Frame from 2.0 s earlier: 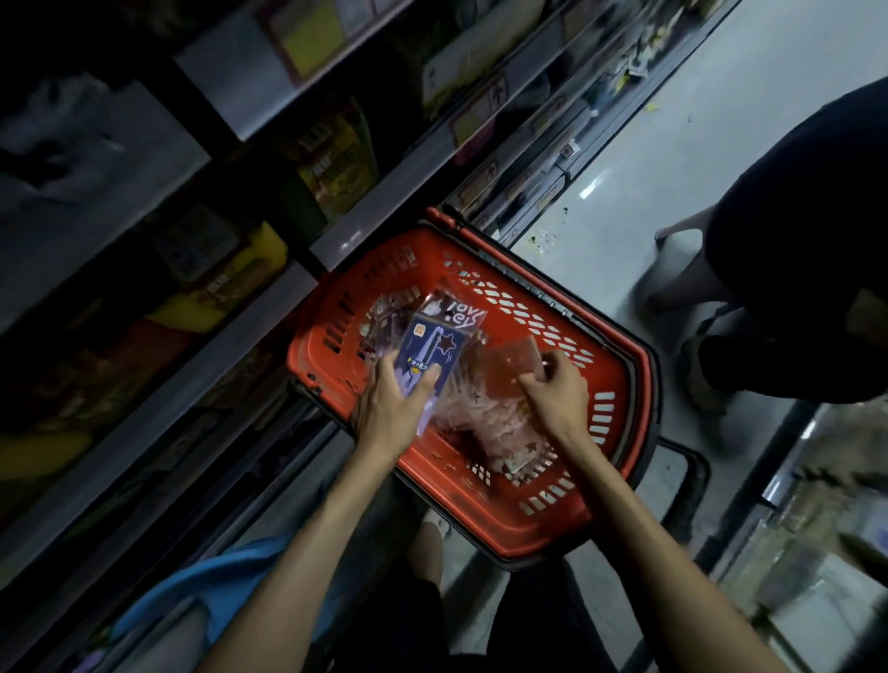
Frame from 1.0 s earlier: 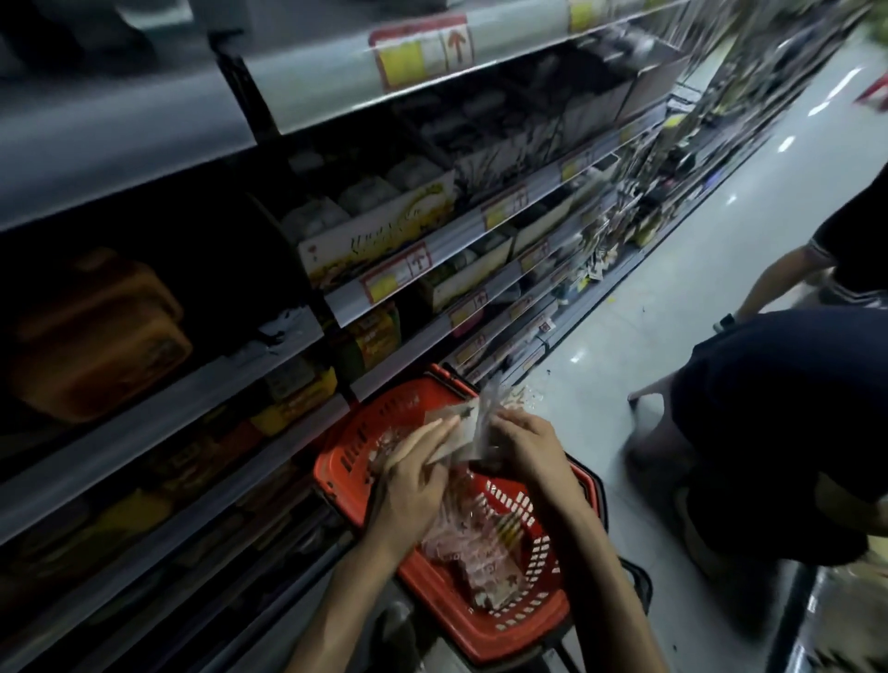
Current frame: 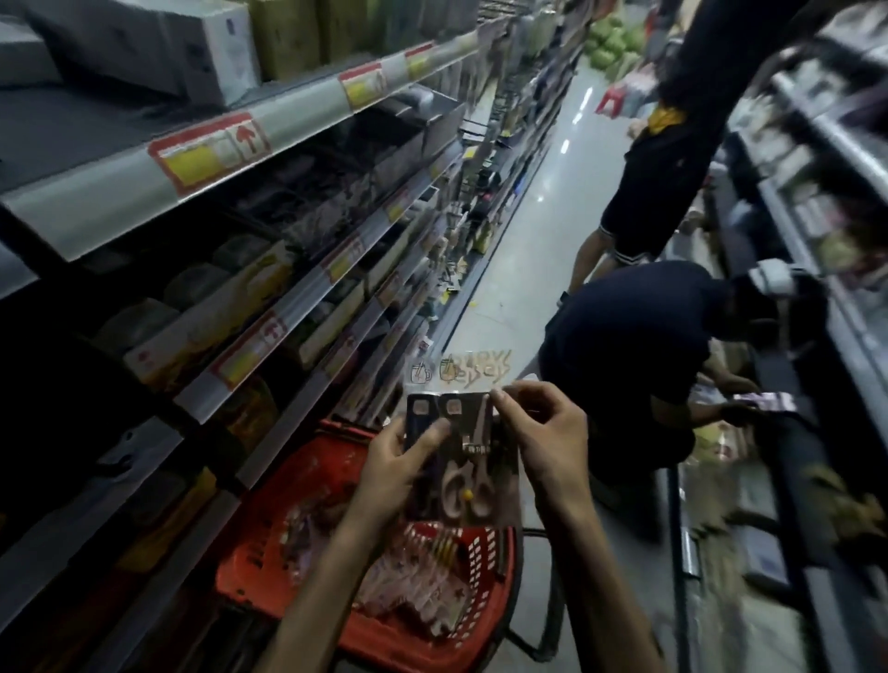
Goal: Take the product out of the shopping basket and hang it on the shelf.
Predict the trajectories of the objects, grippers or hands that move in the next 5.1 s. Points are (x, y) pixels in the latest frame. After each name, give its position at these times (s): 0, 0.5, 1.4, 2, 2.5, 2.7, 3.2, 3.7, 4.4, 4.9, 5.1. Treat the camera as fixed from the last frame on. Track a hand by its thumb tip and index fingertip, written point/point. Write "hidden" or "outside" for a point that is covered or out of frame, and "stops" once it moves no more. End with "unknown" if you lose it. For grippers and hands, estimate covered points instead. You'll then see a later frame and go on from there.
purple scissors pack: (427, 441) (657, 531) outside hidden hidden hidden hidden hidden hidden hidden hidden
pink scissors pack: (477, 447) (776, 600) hidden hidden hidden hidden hidden hidden hidden hidden hidden
left hand: (444, 428)/(448, 416) (641, 501)/(655, 511) outside unknown
right hand: (495, 394)/(500, 396) (841, 525)/(843, 511) unknown

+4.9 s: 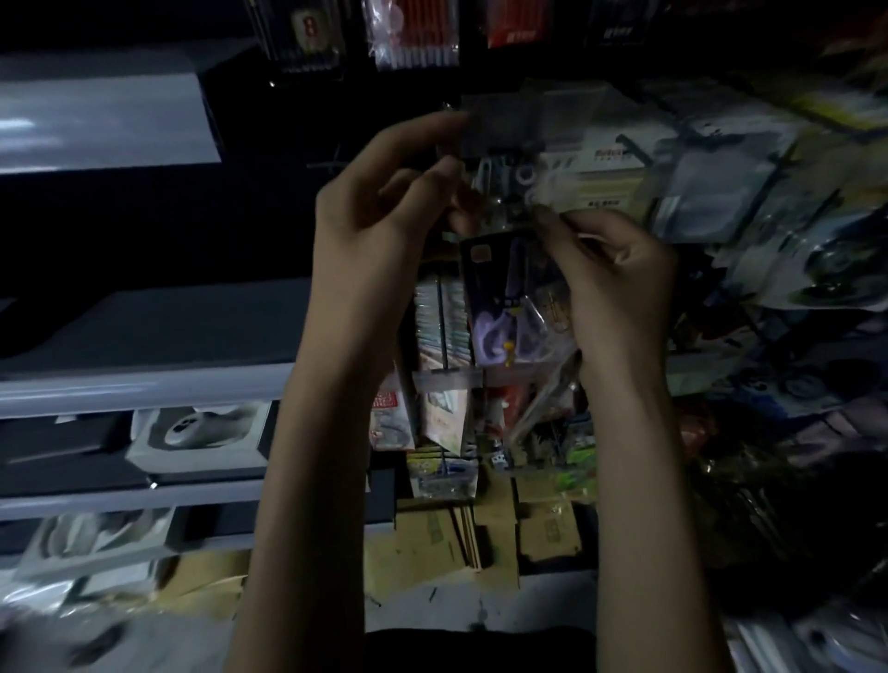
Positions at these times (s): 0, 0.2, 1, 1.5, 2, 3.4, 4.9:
purple scissors pack: (511, 278) (502, 262) (500, 255) (496, 259) (504, 274) (488, 220) (480, 200)
pink scissors pack: (545, 393) (531, 384) (525, 378) (550, 371) (581, 415) (551, 386) (528, 427)
clear plastic price tag holder: (530, 122) (519, 123) (512, 127) (514, 177) stops
left hand: (442, 175)/(460, 137) (441, 171)/(463, 141) (455, 194)/(476, 168) (421, 246)/(417, 224) (473, 292)/(460, 286) (455, 283)/(465, 258) (505, 437)/(501, 403)
right hand: (547, 213)/(544, 227) (539, 194)/(534, 209) (532, 186)/(524, 208) (535, 186)/(527, 227) (536, 243)/(540, 275) (504, 253)/(512, 263) (562, 291)/(524, 330)

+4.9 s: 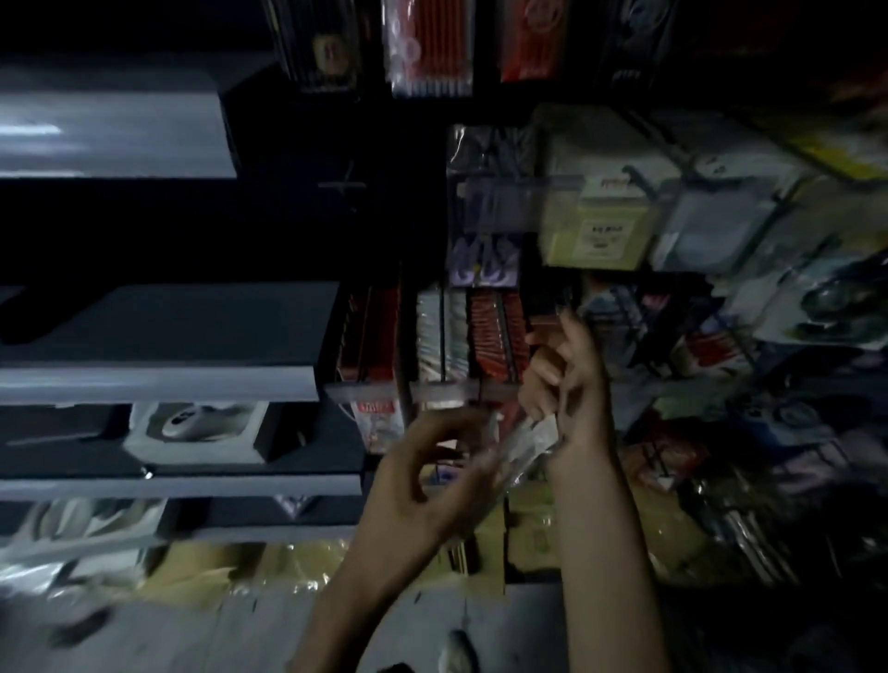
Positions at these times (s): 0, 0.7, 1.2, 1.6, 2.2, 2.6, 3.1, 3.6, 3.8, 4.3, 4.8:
pink scissors pack: (520, 447) outside outside (550, 465) (608, 395) (536, 358) (521, 292) (511, 283) (508, 286) (504, 283) (512, 282)
clear plastic price tag holder: (520, 203) (520, 203) (520, 203) (520, 203) (520, 203) (534, 157) (537, 153) (536, 152) (529, 161) (522, 205) (522, 205)
left hand: (496, 457)/(495, 423) outside/(349, 670) (384, 572)/(396, 513) (467, 391)/(477, 391) (471, 248)/(476, 237) (468, 217)/(479, 166) (484, 237)/(487, 169) (482, 245)/(484, 169) (473, 253)/(476, 177) (457, 311)/(444, 263) (461, 323)/(459, 288)
right hand: (561, 314)/(523, 349) (420, 551)/(402, 528) (511, 517)/(497, 496) (563, 376)/(546, 371) (601, 338)/(590, 337) (548, 288)/(544, 281) (549, 232)/(537, 233) (528, 213)/(525, 218) (528, 217)/(523, 223) (533, 218)/(536, 222) (532, 305)/(564, 273)

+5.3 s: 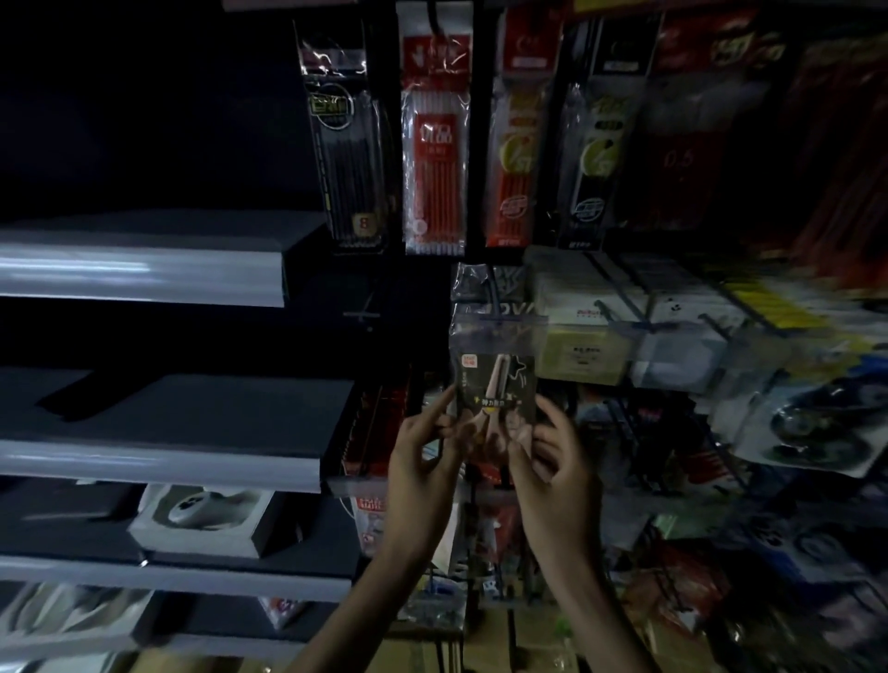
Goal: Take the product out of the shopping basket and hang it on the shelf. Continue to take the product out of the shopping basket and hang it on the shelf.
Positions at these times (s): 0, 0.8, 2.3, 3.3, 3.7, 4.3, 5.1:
pink scissors pack: (495, 389) (492, 356) (488, 352) (469, 348) hidden hidden hidden
left hand: (463, 430)/(452, 384) (455, 397)/(471, 370) (459, 404)/(459, 369) (319, 554)/(314, 513) outside unknown
right hand: (514, 438)/(537, 394) (501, 383)/(522, 356) (482, 400)/(518, 360) (391, 525)/(406, 475) outside unknown

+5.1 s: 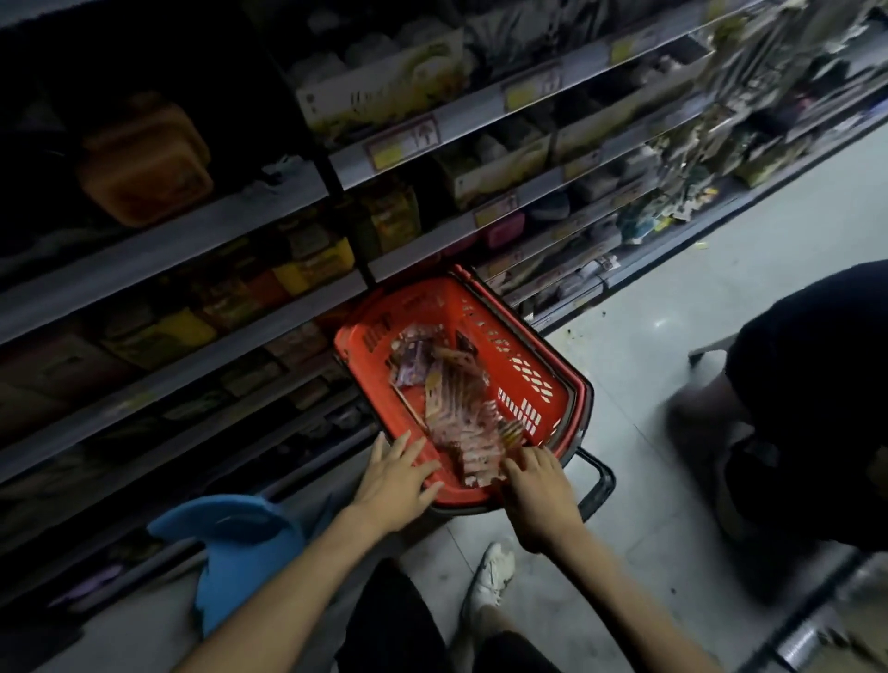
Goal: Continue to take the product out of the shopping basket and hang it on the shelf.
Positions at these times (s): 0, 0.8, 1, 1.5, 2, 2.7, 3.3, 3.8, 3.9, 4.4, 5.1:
pink scissors pack: (408, 408) (404, 380) (404, 384) (408, 386) (415, 331) (403, 328) (393, 319) (412, 324) (407, 278) (404, 386) outside
green scissors pack: hidden hidden hidden hidden hidden hidden (452, 346) (437, 320) (439, 322) (482, 431) outside
left hand: (443, 483)/(438, 464) (417, 423)/(400, 424) (413, 422)/(398, 427) (412, 415)/(405, 422) (426, 361)/(387, 341) (409, 361)/(396, 354) (405, 355)/(392, 357) (396, 322)/(430, 318) (391, 304)/(424, 312) (451, 433)/(451, 398) (700, 671)/(697, 661)
right hand: (501, 496)/(509, 486) (428, 417)/(429, 416) (415, 408)/(421, 412) (418, 411)/(425, 417) (458, 385)/(447, 383) (461, 372)/(456, 348) (463, 350)/(466, 351) (457, 343)/(458, 332) (463, 338)/(466, 336) (549, 426)/(564, 414) outside

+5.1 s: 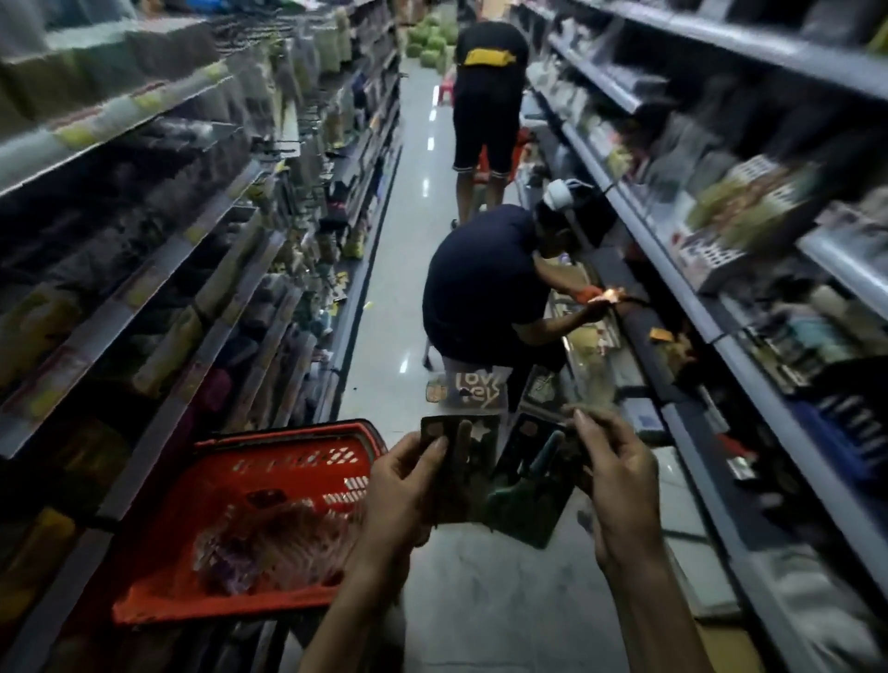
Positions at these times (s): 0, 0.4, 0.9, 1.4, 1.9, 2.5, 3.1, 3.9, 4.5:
pink scissors pack: (459, 454) (591, 448) outside hidden hidden hidden hidden hidden hidden
green scissors pack: (534, 465) (711, 530) outside hidden hidden hidden hidden hidden hidden
left hand: (448, 434)/(454, 438) (582, 426)/(599, 419) outside unknown
right hand: (585, 417)/(570, 412) (790, 502)/(750, 493) outside unknown

